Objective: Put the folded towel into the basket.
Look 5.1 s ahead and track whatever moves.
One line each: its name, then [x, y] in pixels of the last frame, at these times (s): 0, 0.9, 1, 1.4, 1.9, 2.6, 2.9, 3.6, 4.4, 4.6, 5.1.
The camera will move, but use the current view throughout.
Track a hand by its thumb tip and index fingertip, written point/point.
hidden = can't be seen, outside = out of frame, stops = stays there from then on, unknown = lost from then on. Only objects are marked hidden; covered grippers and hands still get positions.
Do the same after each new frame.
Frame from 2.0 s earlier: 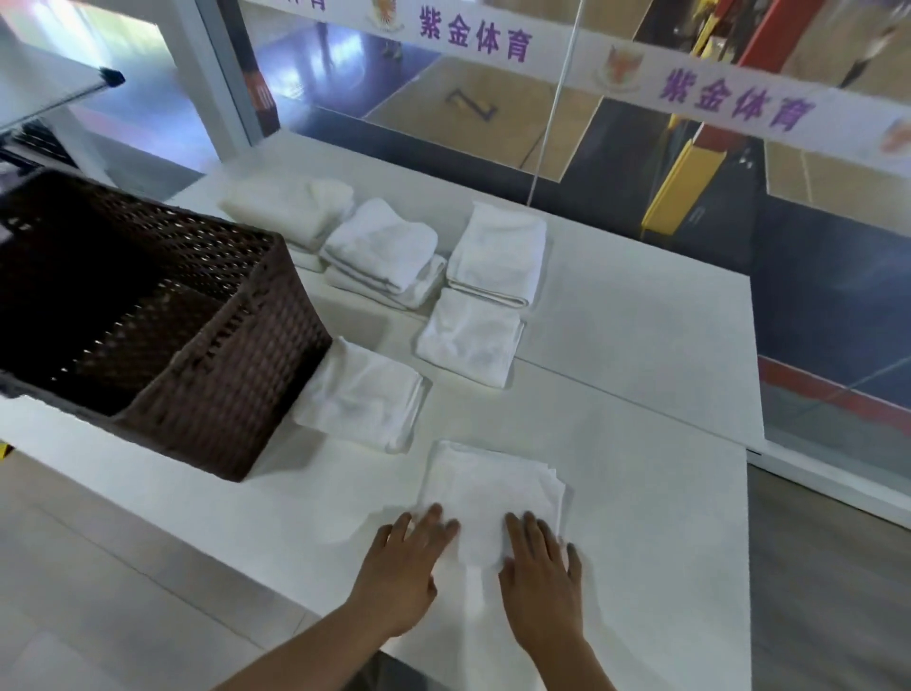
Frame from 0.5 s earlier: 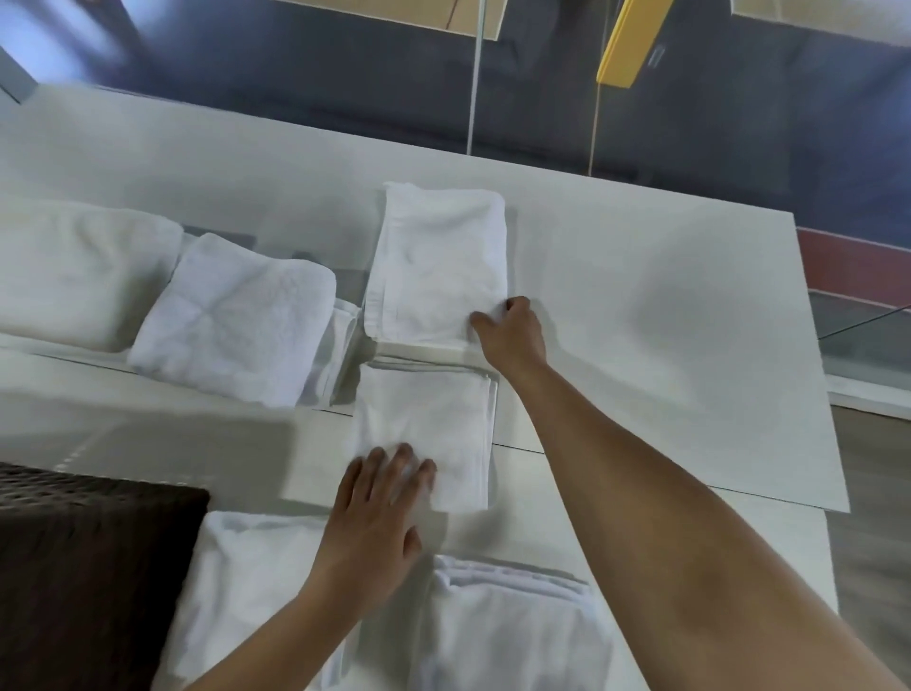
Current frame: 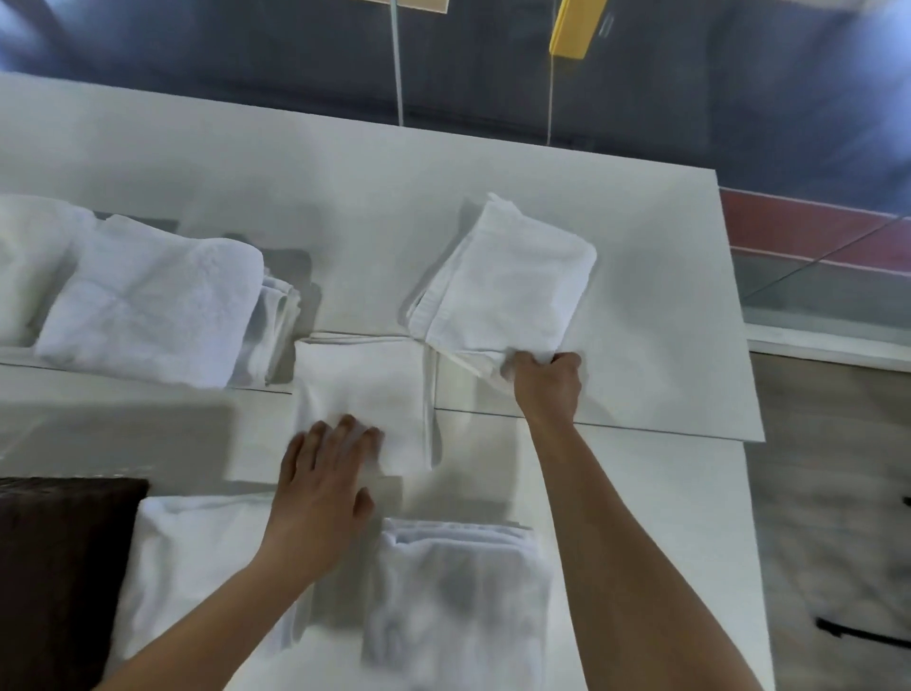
large white folded towel: [504, 289] [545, 435] [548, 437] [577, 473] [560, 586] hidden hidden outside outside outside outside
left hand: [355, 499]/[364, 438] [504, 493]/[472, 444] [499, 488]/[455, 440] [508, 466]/[486, 466] [454, 547]/[430, 532] unknown
right hand: [526, 360]/[546, 370] [590, 403]/[618, 373] [598, 403]/[622, 391] [634, 443]/[636, 468] [657, 525]/[644, 533] outside outside outside outside outside outside

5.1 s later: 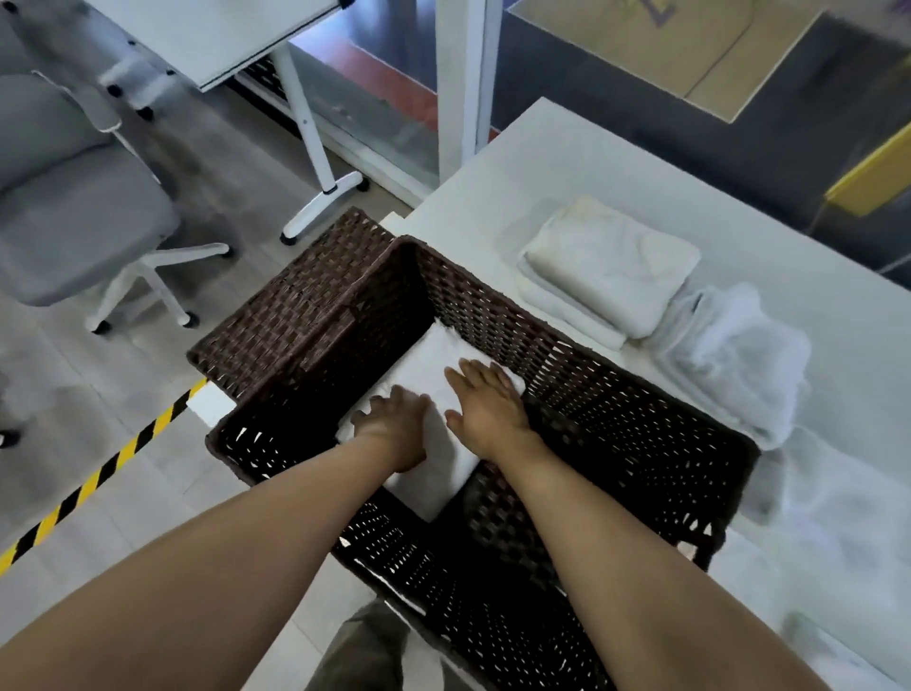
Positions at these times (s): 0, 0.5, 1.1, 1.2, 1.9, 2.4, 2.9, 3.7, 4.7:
cream folded towel: [609, 268] [609, 268] [609, 268] [609, 268] [609, 268] [609, 268] [610, 260] [618, 242] [772, 380]
left hand: [416, 448]/[422, 394] [477, 461]/[484, 422] [692, 660]/[719, 638] outside/[774, 671] [856, 576]/[838, 536] [674, 252]/[667, 220] [569, 241]/[549, 243] [586, 215]/[560, 240] [675, 404]/[581, 294]
right hand: [447, 406]/[449, 361] [530, 447]/[544, 394] [736, 675]/[758, 623] outside/[791, 645] [859, 573]/[860, 538] [744, 305]/[748, 279] [646, 278]/[677, 255] [644, 248]/[647, 260] [807, 376]/[780, 332]

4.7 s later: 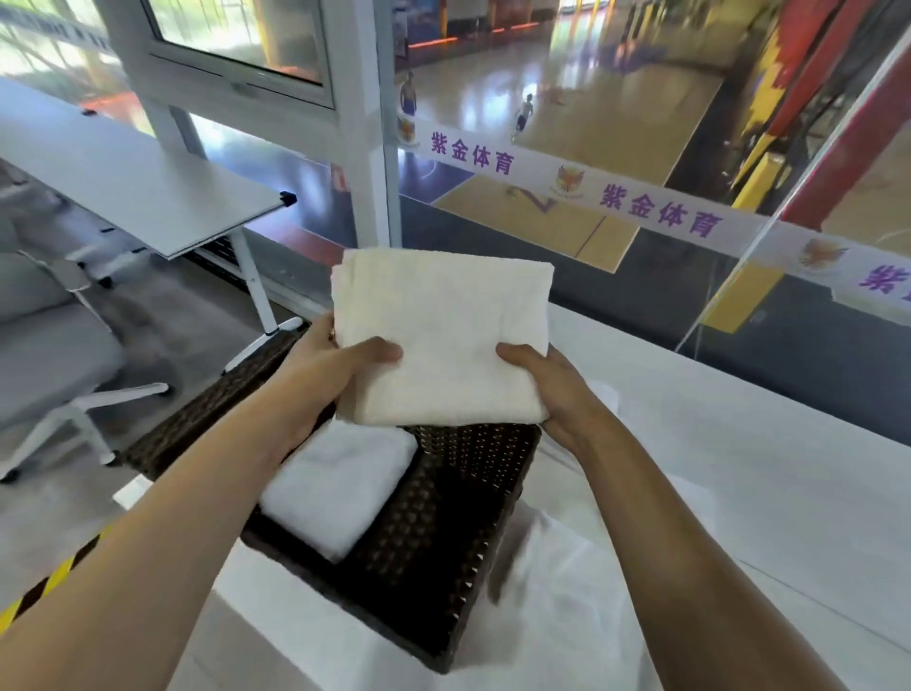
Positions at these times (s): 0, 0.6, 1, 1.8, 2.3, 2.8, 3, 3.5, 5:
cream folded towel: [443, 338] [381, 446] [420, 514] [439, 518] [439, 524] [438, 510] stops
left hand: [398, 348]/[375, 321] [359, 457]/[337, 452] [397, 516]/[390, 518] [400, 503]/[361, 485] [406, 512]/[395, 501] [419, 483]/[413, 467] [437, 473]/[441, 450] [578, 516]/[589, 499] outside
right hand: [494, 353]/[493, 341] [430, 425]/[423, 388] [444, 484]/[448, 476] [447, 469]/[439, 445] [466, 515]/[447, 450] [449, 466]/[445, 435] [469, 458]/[468, 423] [618, 575]/[626, 532] outside

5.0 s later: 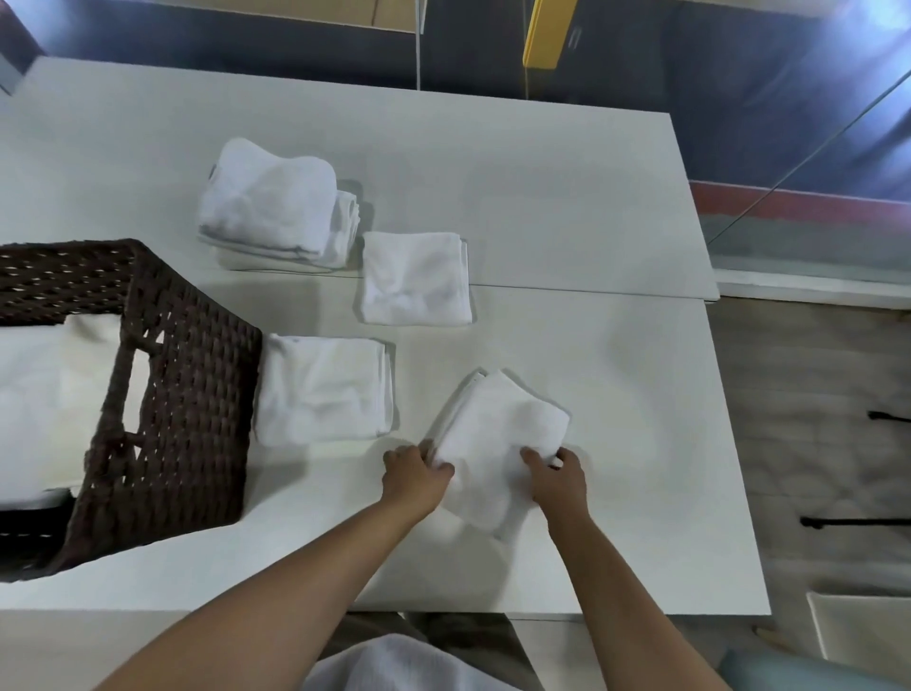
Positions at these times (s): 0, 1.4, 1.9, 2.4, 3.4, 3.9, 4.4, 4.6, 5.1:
white folded towel: [495, 449] outside outside outside stops
left hand: [446, 467]/[427, 456] outside outside outside outside outside [74, 441]/[107, 402] [178, 428]/[211, 395] [308, 416]/[314, 371]
right hand: [522, 454]/[539, 451] outside outside outside outside outside [208, 419]/[226, 367] [296, 422]/[308, 377] [355, 454]/[345, 417]

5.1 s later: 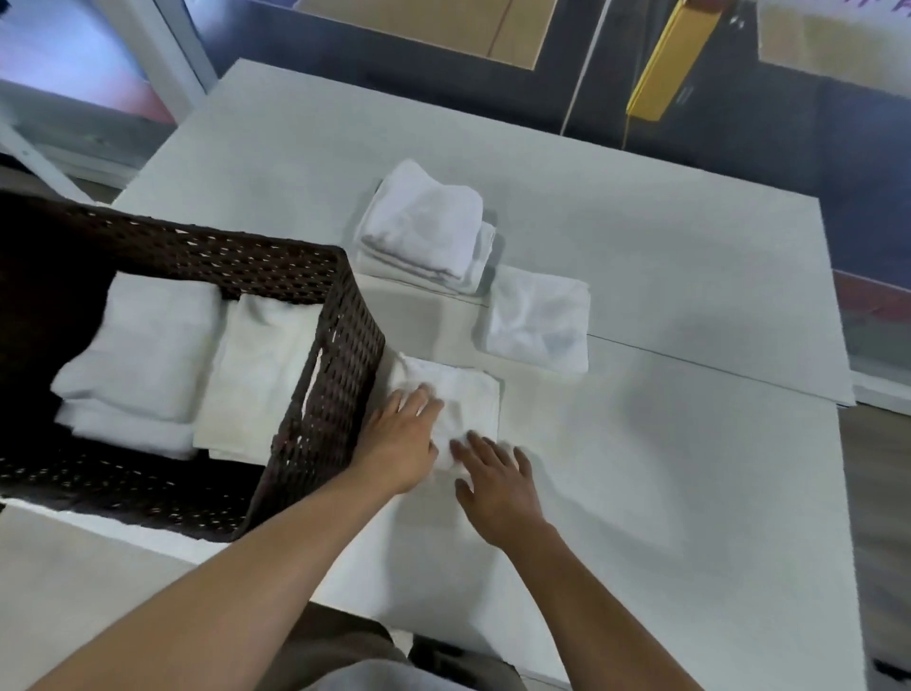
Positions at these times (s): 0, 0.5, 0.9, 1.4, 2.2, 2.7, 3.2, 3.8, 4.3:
white folded towel: [448, 409] [473, 469] [480, 461] stops
small white folded towel: [538, 319] [538, 319] [536, 315] [567, 328] [359, 287] [124, 355] [105, 317] [153, 325] [143, 328]
left hand: [429, 434]/[440, 391] [432, 465]/[421, 446] [436, 483]/[435, 428] [465, 403]/[456, 360] [252, 295]/[198, 218] [12, 348]/[15, 281] [8, 327]/[32, 265] [80, 361]/[133, 317] [75, 342]/[102, 305]
right hand: [460, 481]/[454, 441] [518, 427]/[525, 412] [552, 349]/[587, 366] [590, 335]/[604, 311] [397, 212]/[407, 177] [153, 327]/[194, 268] [132, 320]/[161, 254] [146, 359]/[178, 303] [128, 340]/[146, 289]

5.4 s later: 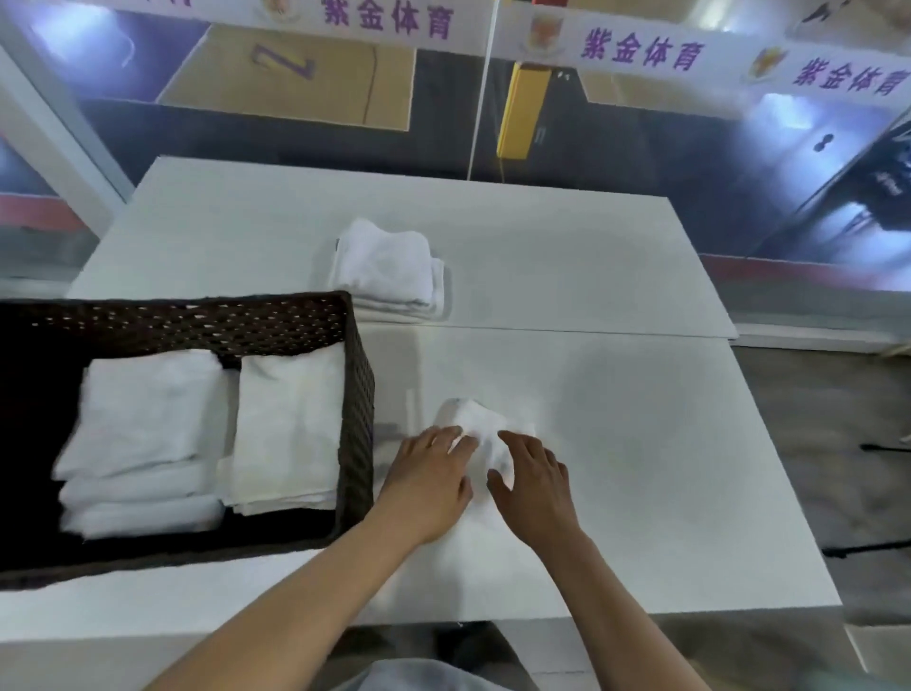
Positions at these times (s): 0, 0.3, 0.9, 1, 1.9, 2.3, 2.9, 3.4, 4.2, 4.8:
white folded towel: [484, 449] [484, 449] [488, 488] [496, 489] [326, 368] [224, 434] [286, 421] [294, 415] stops
left hand: [467, 470]/[475, 426] [465, 505]/[454, 455] [470, 497]/[451, 504] [480, 497]/[470, 514] [240, 381]/[208, 329] [175, 439]/[163, 377] [257, 441]/[271, 388] [247, 381]/[261, 356] [367, 275]/[370, 253] [359, 268]/[367, 255]
right hand: [494, 472]/[503, 433] [510, 502]/[506, 467] [514, 483]/[526, 461] [523, 484]/[525, 457] [339, 339]/[355, 312] [245, 409]/[279, 351] [307, 425]/[308, 378] [292, 362]/[289, 322] [426, 280]/[428, 267] [414, 271]/[418, 264]

